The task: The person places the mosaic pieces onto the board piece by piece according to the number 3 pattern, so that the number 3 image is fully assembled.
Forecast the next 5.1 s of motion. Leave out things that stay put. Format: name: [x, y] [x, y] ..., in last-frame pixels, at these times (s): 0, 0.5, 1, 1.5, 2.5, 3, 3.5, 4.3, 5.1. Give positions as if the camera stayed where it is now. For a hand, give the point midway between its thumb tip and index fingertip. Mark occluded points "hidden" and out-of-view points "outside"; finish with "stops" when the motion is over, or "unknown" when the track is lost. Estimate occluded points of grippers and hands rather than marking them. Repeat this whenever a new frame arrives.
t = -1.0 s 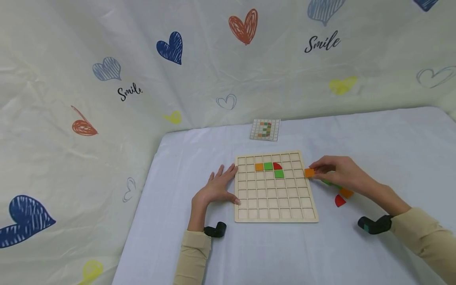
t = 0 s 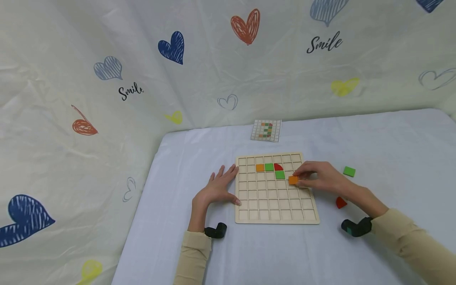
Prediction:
orange square tile: [294, 180] [284, 183] stops
green square tile: [349, 172] [349, 172] [349, 172] [349, 172] [349, 172] [349, 172] [349, 172] [351, 170] [340, 171]
right hand: [301, 181] [292, 185] [290, 185] [291, 185] [318, 175] [335, 171] [352, 169] [354, 172] [348, 171]

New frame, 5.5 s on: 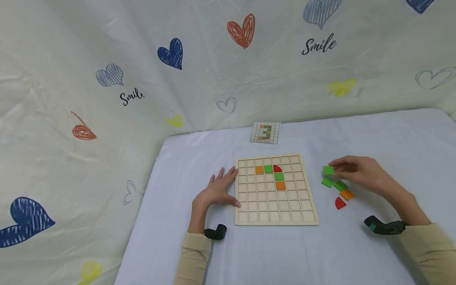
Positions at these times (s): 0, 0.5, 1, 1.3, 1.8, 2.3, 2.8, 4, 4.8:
green square tile: [328, 170] [318, 172] [305, 174] [296, 175] [283, 179] [273, 184] stops
right hand: [338, 171] [329, 174] [314, 176] [305, 177] [292, 180] [282, 184] [279, 186] [299, 182] [335, 180]

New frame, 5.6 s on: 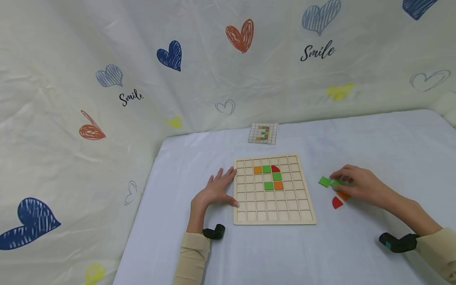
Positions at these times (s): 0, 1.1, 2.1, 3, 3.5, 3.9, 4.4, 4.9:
green square tile: [336, 184] [335, 187] [329, 185] [302, 186] [287, 190] [281, 192] stops
right hand: [339, 186] [343, 187] [337, 186] [310, 188] [296, 191] [289, 193] stops

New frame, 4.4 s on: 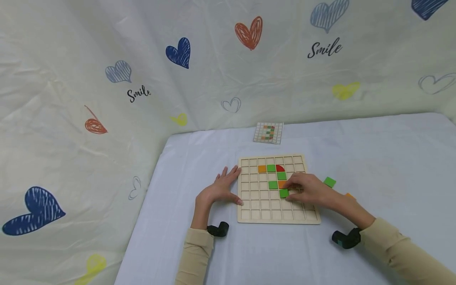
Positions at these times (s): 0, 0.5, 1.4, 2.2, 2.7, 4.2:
red quarter-circle tile: hidden hidden hidden [343, 203] [341, 203] [314, 199]
right hand: [292, 196] [294, 196] [329, 196] [347, 205] [346, 203] [319, 201]

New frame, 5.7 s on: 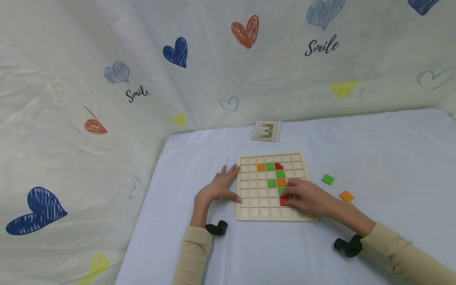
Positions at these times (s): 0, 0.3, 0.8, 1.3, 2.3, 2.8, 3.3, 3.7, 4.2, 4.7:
green square tile: [328, 180] [328, 180] [328, 180] [328, 180] [328, 180] [330, 180] [331, 182] [329, 183] [325, 181] [315, 184]
right hand: [290, 203] [290, 203] [302, 198] [323, 190] [336, 180] [336, 183] [339, 184] [339, 184] [335, 184] [324, 188]

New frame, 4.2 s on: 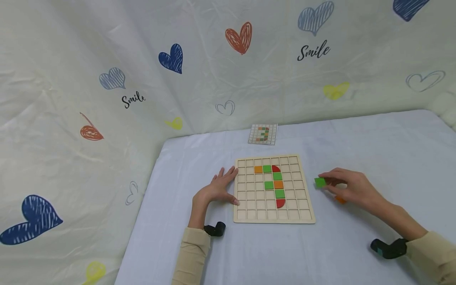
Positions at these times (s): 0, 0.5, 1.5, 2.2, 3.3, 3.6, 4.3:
green square tile: [320, 182] [310, 186] [281, 197] [271, 203] stops
right hand: [330, 185] [319, 189] [290, 200] [278, 205] [285, 203] [299, 200] [335, 199]

